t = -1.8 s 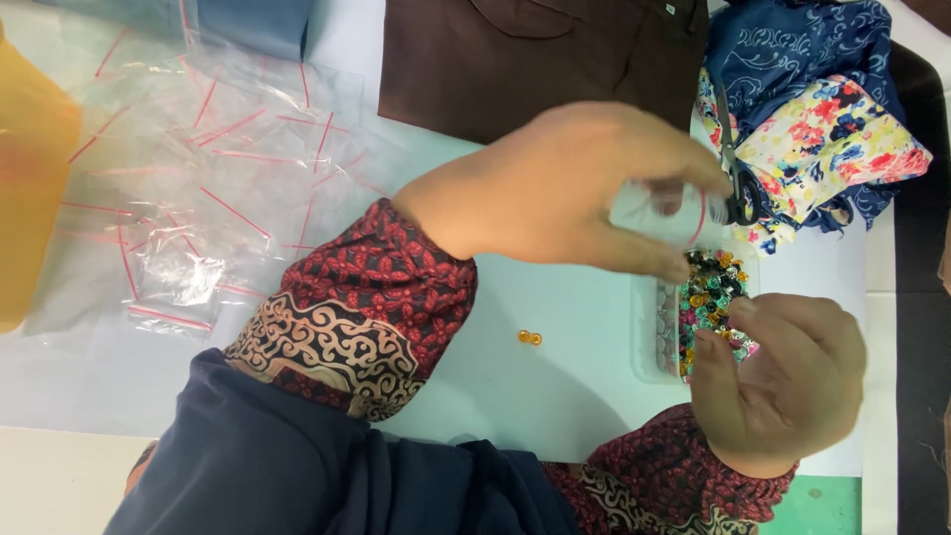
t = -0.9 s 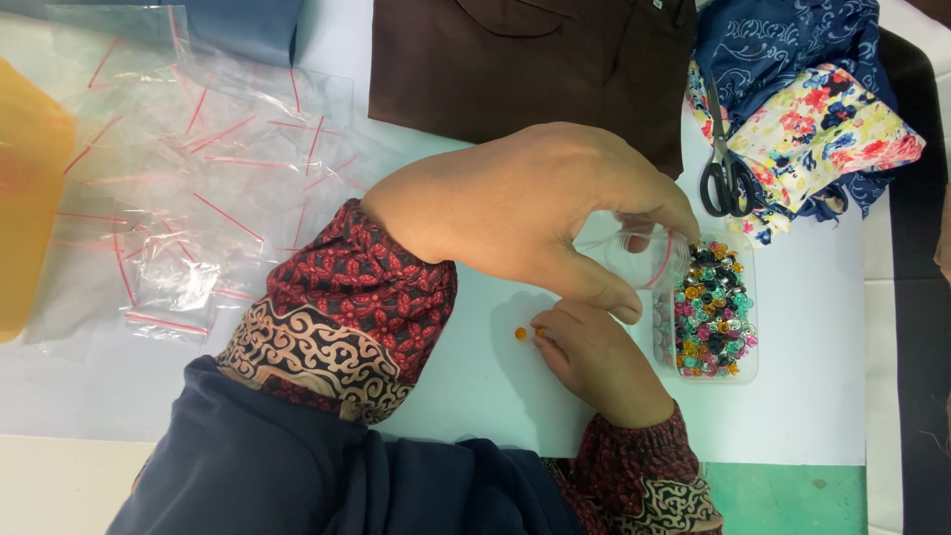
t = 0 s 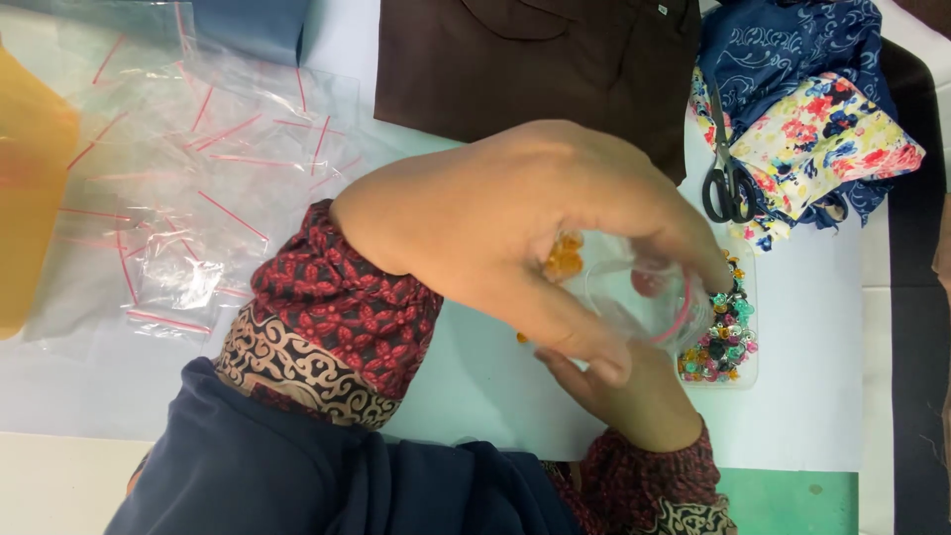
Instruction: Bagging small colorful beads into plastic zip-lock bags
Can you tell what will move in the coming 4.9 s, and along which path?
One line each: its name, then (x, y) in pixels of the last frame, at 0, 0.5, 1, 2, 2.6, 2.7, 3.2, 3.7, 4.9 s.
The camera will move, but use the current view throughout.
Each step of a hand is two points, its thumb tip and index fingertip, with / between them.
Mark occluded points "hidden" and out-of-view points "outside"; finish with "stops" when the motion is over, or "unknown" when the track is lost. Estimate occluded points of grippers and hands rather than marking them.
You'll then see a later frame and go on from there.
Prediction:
small clear zip-lock bag with orange beads: (624, 282) (640, 245) (672, 287) (698, 178) (818, 185) (816, 192) (789, 146) (553, 254) (545, 252)
orange bead: (522, 337) (600, 337) (767, 335) hidden hidden hidden hidden hidden hidden
left hand: (638, 386)/(720, 307) (652, 314)/(706, 238) (674, 357)/(742, 283) (723, 204)/(733, 85) (744, 221)/(761, 197) (761, 255)/(787, 177) (732, 219)/(755, 159) (534, 292)/(535, 258) (521, 287)/(525, 261)
right hand: (544, 352)/(567, 321) (525, 353)/(520, 352) (750, 345)/(767, 347) (701, 232)/(706, 241) (860, 217)/(861, 219) (862, 220)/(854, 223) (758, 243)/(847, 181) (553, 296)/(570, 259) (546, 284)/(552, 248)

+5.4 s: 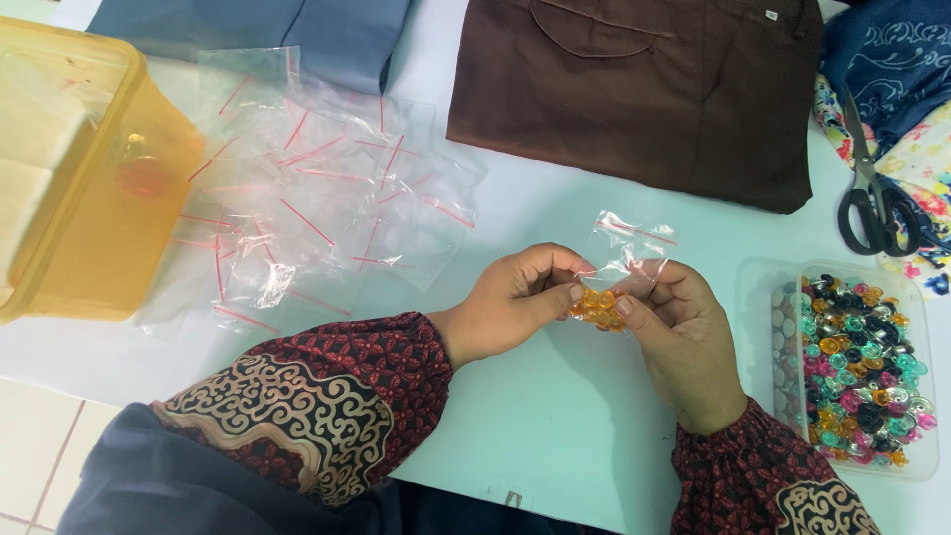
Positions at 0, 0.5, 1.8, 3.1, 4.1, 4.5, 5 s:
small clear zip-lock bag with orange beads: (618, 273) (608, 282) (605, 290) (583, 299) (586, 303) (587, 305) (577, 300)
left hand: (578, 291)/(590, 277) (586, 313)/(592, 276) (582, 288)/(584, 284) (569, 275)/(576, 256) (571, 267)/(575, 268) (571, 267)/(576, 271) (564, 271)/(563, 275)
right hand: (621, 302)/(634, 274) (598, 312)/(608, 283) (613, 300)/(621, 290) (629, 290)/(629, 286) (633, 284)/(630, 287) (635, 282)/(631, 290) (633, 286)/(631, 269)

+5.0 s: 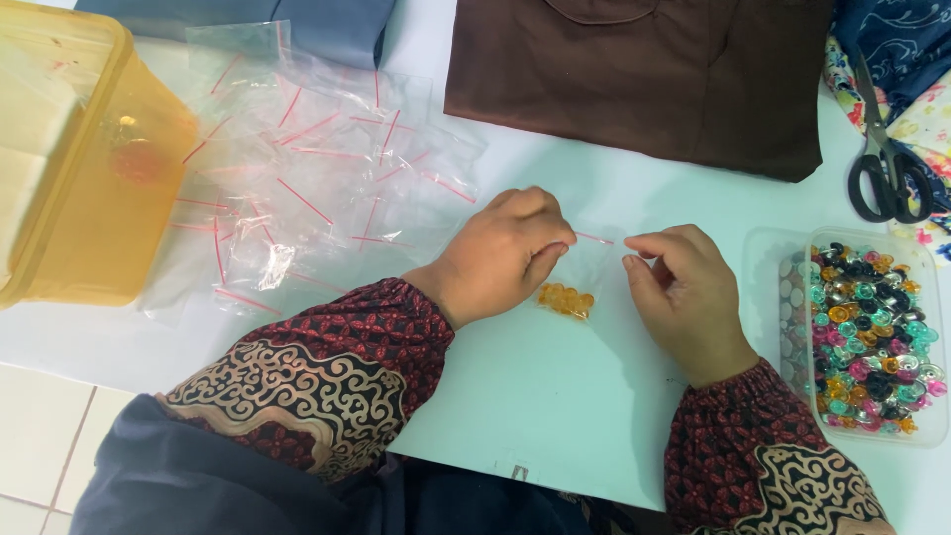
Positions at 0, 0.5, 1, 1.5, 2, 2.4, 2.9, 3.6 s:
small clear zip-lock bag with orange beads: (576, 270) (572, 267) (568, 269) (570, 270) (574, 267) (574, 268) (566, 278) (559, 312)
left hand: (563, 241)/(562, 245) (533, 270)/(549, 276) (520, 269)/(536, 279) (524, 273)/(540, 278) (542, 265)/(543, 259) (543, 272)/(547, 260) (551, 252)/(546, 227) (544, 277)/(554, 276)
right hand: (633, 256)/(632, 238) (618, 291)/(588, 283) (619, 292)/(586, 294) (620, 294)/(588, 292) (616, 285)/(593, 289) (614, 251)/(611, 229) (598, 264)/(593, 247) (596, 307)/(591, 307)

